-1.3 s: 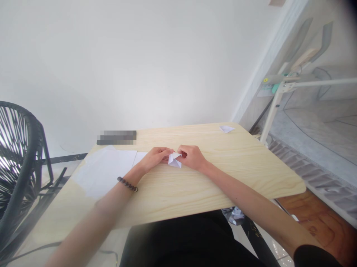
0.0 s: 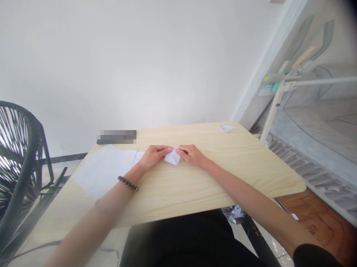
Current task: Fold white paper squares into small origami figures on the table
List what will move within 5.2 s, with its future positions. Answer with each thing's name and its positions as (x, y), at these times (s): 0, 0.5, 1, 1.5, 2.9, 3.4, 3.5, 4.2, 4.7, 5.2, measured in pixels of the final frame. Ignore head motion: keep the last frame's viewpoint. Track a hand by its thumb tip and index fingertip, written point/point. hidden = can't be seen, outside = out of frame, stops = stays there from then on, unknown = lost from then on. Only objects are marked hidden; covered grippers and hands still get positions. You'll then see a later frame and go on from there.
left hand: (172, 150)/(175, 150) (171, 149)/(174, 150) (176, 156)/(177, 155) (171, 147)/(177, 154) (174, 158)/(173, 153) (174, 158)/(171, 154) (174, 158)/(171, 154) (175, 157)/(173, 151) (170, 155)/(173, 151) (171, 155)/(171, 151)
right hand: (178, 151)/(184, 157) (177, 151)/(184, 157) (180, 148)/(183, 155) (181, 146)/(185, 154) (178, 153)/(176, 148) (178, 152)/(173, 150) (178, 152)/(173, 150) (181, 153)/(176, 152) (182, 152)/(177, 151) (183, 151)/(178, 149)

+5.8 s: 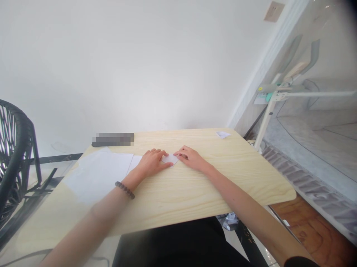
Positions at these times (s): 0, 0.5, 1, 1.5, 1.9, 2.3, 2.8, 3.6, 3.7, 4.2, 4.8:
left hand: (172, 164)/(168, 157) (172, 165)/(170, 156) (172, 165)/(171, 155) (169, 162)/(167, 159) (168, 165)/(168, 159) (168, 163)/(170, 157) (167, 160)/(171, 158) (168, 156)/(170, 151) (168, 156)/(170, 151) (167, 155)/(171, 151) (170, 159)/(172, 159)

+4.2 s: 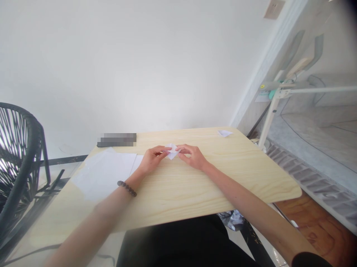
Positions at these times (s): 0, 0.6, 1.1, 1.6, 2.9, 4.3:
folded white origami paper: (173, 151) (174, 155) (174, 157) (173, 156) (172, 162) (172, 155)
left hand: (169, 153)/(172, 150) (172, 157)/(174, 157) (172, 156)/(173, 155) (171, 154)/(168, 149) (172, 155)/(173, 157) (170, 155)/(175, 154)
right hand: (180, 155)/(176, 151) (180, 155)/(178, 154) (179, 153)/(180, 154) (178, 152)/(181, 152) (177, 156)/(177, 160) (179, 152)/(182, 159)

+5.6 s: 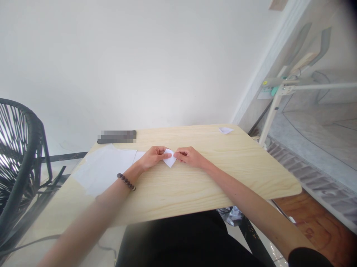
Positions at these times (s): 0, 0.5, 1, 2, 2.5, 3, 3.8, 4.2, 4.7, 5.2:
folded white origami paper: (170, 157) (170, 157) (171, 156) (171, 150) (171, 149) (169, 149) (170, 151) (172, 148) (172, 148) (172, 152)
left hand: (172, 156)/(174, 155) (171, 150)/(173, 155) (172, 153)/(174, 153) (171, 150)/(175, 151) (168, 147)/(174, 148) (170, 150)/(171, 148) (172, 152)/(172, 151) (173, 156)/(174, 152) stops
right hand: (176, 155)/(177, 160) (177, 155)/(179, 159) (178, 154)/(179, 158) (180, 150)/(182, 156) (180, 149)/(181, 154) (178, 152)/(179, 158) (178, 153)/(178, 157) (179, 150)/(179, 155) (178, 152)/(179, 155) (178, 155)/(178, 158)

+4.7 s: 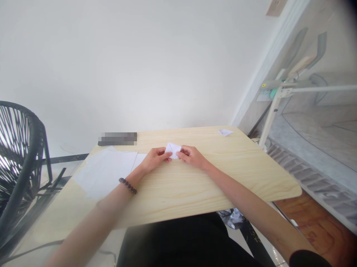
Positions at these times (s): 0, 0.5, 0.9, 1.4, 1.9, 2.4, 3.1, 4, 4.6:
left hand: (172, 154)/(174, 155) (173, 156)/(175, 157) (172, 154)/(174, 154) (170, 151)/(171, 150) (173, 158)/(173, 156) (169, 151)/(170, 148) (170, 156)/(172, 149) stops

